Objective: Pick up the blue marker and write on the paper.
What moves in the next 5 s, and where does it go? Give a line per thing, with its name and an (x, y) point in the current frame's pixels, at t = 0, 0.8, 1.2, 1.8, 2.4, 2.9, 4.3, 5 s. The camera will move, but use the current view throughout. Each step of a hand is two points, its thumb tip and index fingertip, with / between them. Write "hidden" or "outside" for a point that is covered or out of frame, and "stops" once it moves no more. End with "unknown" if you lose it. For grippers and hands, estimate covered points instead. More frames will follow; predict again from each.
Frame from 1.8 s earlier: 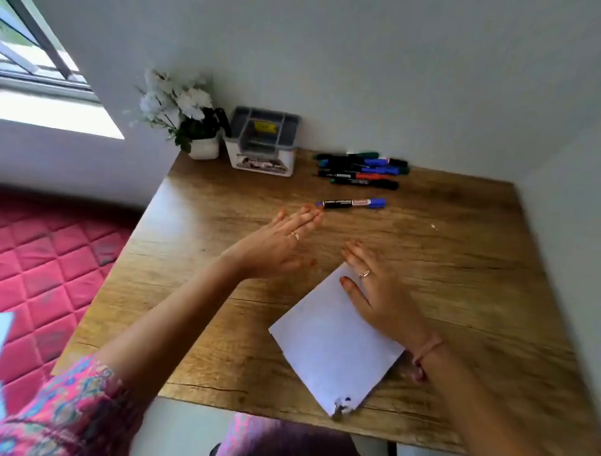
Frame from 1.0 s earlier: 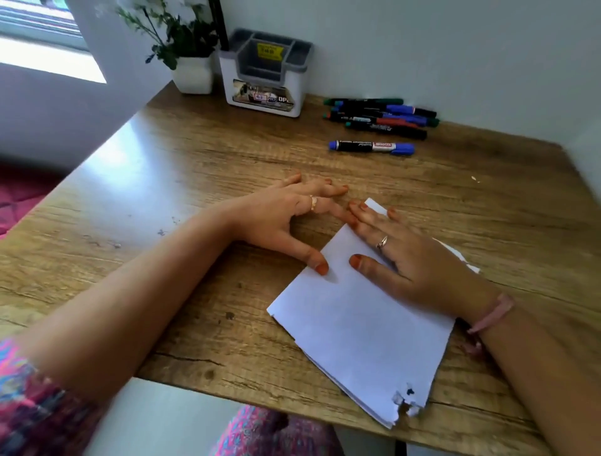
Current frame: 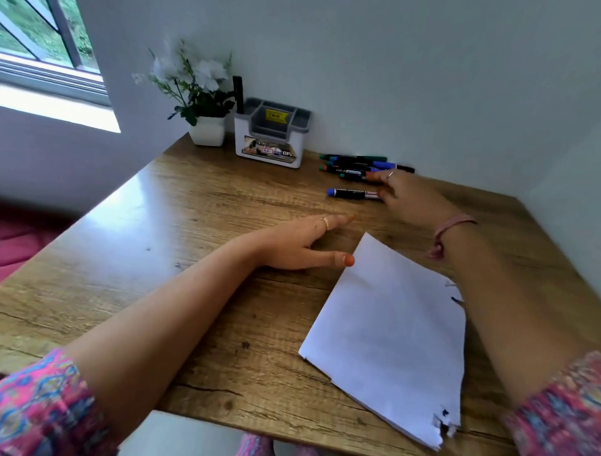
blue permanent marker: (362, 195) (361, 200) (390, 160) (375, 198) (390, 196) (409, 213) (378, 298) (378, 295)
left hand: (351, 257)/(352, 215) (349, 251)/(353, 213) (354, 222)/(345, 181) (365, 216)/(362, 229) (371, 210)/(358, 220) (339, 303)/(360, 254) (336, 315)/(358, 258) (334, 314)/(357, 256)
right hand: (380, 188)/(366, 173) (371, 195)/(372, 185) (380, 165)/(376, 163) (356, 207)/(349, 208) (372, 195)/(363, 201) (380, 211)/(381, 211) (335, 341)/(334, 335) (338, 336)/(335, 329)

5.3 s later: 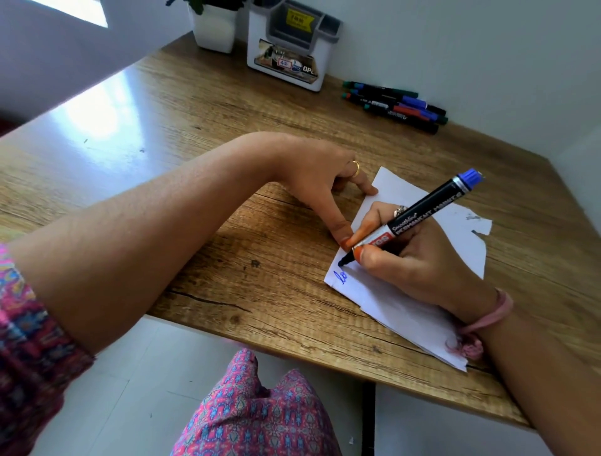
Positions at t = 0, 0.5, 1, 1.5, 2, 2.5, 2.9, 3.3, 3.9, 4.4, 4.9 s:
blue permanent marker: (410, 218) (415, 218) (413, 216) (439, 196) (465, 123) (424, 124) (409, 114) (379, 109) (369, 122) (346, 116) outside
left hand: (358, 240)/(381, 190) (357, 242)/(381, 190) (355, 241)/(380, 188) (366, 206)/(374, 156) (344, 150)/(369, 122) (352, 115)/(368, 90) (361, 91)/(367, 82) (341, 66)/(341, 55) (343, 81)/(337, 68) (331, 62)/(331, 47) outside
right hand: (358, 255)/(354, 250) (364, 259)/(363, 254) (360, 250)/(357, 249) (385, 222)/(381, 219) (427, 117)/(411, 118) (406, 115)/(397, 106) (449, 101)/(407, 90) (393, 123)/(396, 99) (382, 131)/(381, 119) (350, 157)/(362, 128) (346, 173)/(347, 151)

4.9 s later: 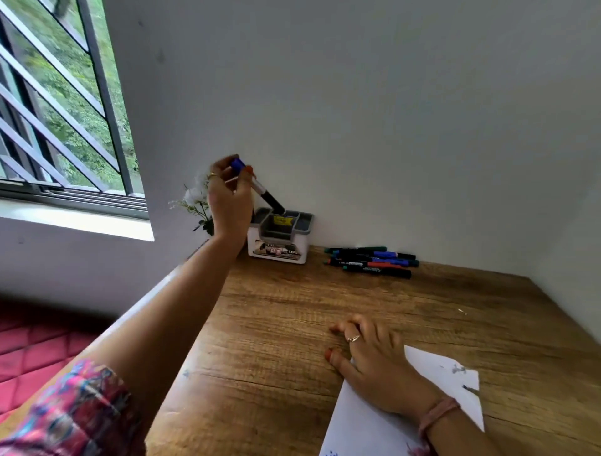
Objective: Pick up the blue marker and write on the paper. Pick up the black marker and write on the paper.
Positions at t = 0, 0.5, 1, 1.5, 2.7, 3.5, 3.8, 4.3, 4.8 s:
blue permanent marker: (261, 190) (260, 175) (269, 180) hidden (250, 219) stops
slim black marker with teal end: hidden hidden hidden hidden (323, 284) (371, 297) (379, 297) (393, 300) (394, 355)
left hand: (246, 169)/(239, 160) (264, 175)/(259, 170) (273, 181)/(266, 171) (274, 182)/(272, 174) (289, 244)/(285, 243) (355, 311)/(364, 313) (359, 313)/(368, 312) (354, 402)/(356, 356) (350, 410)/(365, 357)
right hand: (326, 347)/(328, 320) (324, 350)/(324, 316) (318, 359)/(327, 341) (327, 348)/(325, 318) (336, 316)/(350, 279) (354, 300)/(350, 303) (360, 295)/(354, 303) (369, 300)/(349, 304) (357, 402)/(354, 401)

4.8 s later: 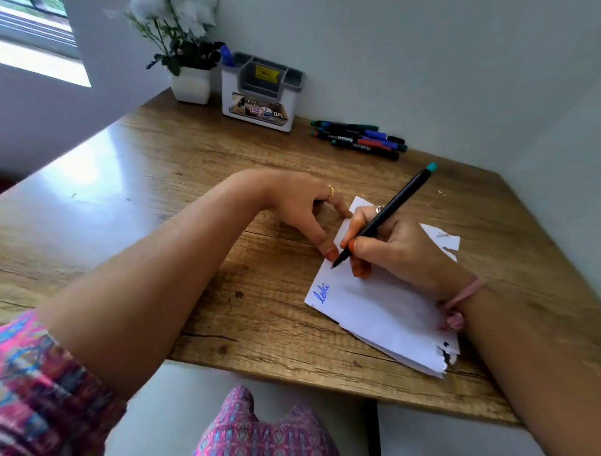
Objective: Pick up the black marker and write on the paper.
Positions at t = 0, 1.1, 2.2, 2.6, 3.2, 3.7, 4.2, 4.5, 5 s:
slim black marker with teal end: (384, 214) (383, 225) (387, 220) (384, 220) (418, 201) (386, 168) (373, 173) (372, 164) (364, 152)
left hand: (339, 255)/(354, 217) (339, 250)/(354, 213) (340, 251)/(353, 213) (336, 250)/(352, 213) (324, 193)/(336, 196) (317, 167)/(333, 167) (326, 162)/(339, 158) (335, 148)/(343, 148) (331, 120)/(337, 111)
right hand: (350, 246)/(348, 244) (343, 257)/(341, 252) (347, 249)/(345, 249) (345, 248)/(341, 247) (374, 204)/(361, 202) (363, 161)/(363, 163) (355, 159)/(344, 154) (383, 152)/(360, 134) (371, 150)/(363, 143)

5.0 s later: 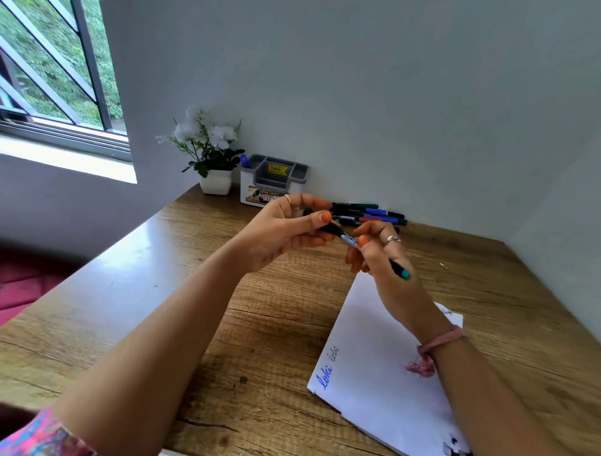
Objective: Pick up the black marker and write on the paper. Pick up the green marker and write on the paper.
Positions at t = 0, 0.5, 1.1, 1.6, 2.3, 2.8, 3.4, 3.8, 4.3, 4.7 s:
slim black marker with teal end: (355, 243) (258, 172) (252, 126) (255, 140) hidden hidden hidden hidden hidden hidden
slim black marker with green end: (349, 224) (349, 224) (349, 224) (349, 224) (349, 224) (349, 224) (362, 222) (325, 215) (348, 249) (367, 243)
left hand: (324, 219)/(331, 208) (241, 150)/(225, 140) (258, 104)/(247, 93) (261, 128)/(254, 120) (298, 116)/(299, 115) (355, 212)/(353, 208) (352, 216)/(348, 215) (334, 182)/(331, 186) (359, 213)/(354, 223) (370, 246)/(367, 268)
right hand: (360, 242)/(353, 236) (337, 277)/(344, 277) (333, 274)/(341, 280) (332, 272)/(339, 273) (334, 271)/(340, 274) (336, 271)/(342, 272) (338, 270)/(343, 272) (348, 257)/(348, 263) (338, 249)/(328, 245) (356, 245)/(348, 243)

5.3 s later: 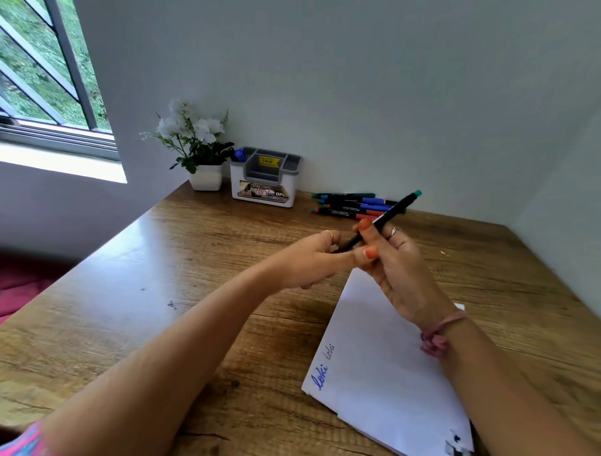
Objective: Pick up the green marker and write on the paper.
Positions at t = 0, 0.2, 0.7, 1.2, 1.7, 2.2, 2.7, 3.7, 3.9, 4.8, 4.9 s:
slim black marker with green end: (377, 224) (400, 224) (395, 257) (379, 284) (375, 287) (377, 286) (379, 284) (378, 281) (394, 270) (380, 271) (380, 274)
left hand: (376, 253)/(364, 256) (340, 301)/(343, 266) (340, 318)/(324, 290) (339, 315)/(352, 281) (339, 307)/(349, 279) (340, 308)/(348, 279) (340, 308)/(350, 279) (339, 308)/(349, 279) (339, 303)/(347, 261) (327, 273)/(340, 272) (330, 269)/(346, 262)
right hand: (365, 225)/(352, 227) (372, 222)/(370, 227) (350, 281)/(343, 280) (348, 320)/(343, 319) (342, 322)/(337, 320) (342, 322)/(340, 321) (344, 319)/(342, 320) (343, 313)/(339, 315) (352, 295)/(351, 297) (350, 276)/(348, 266) (350, 278)/(346, 263)

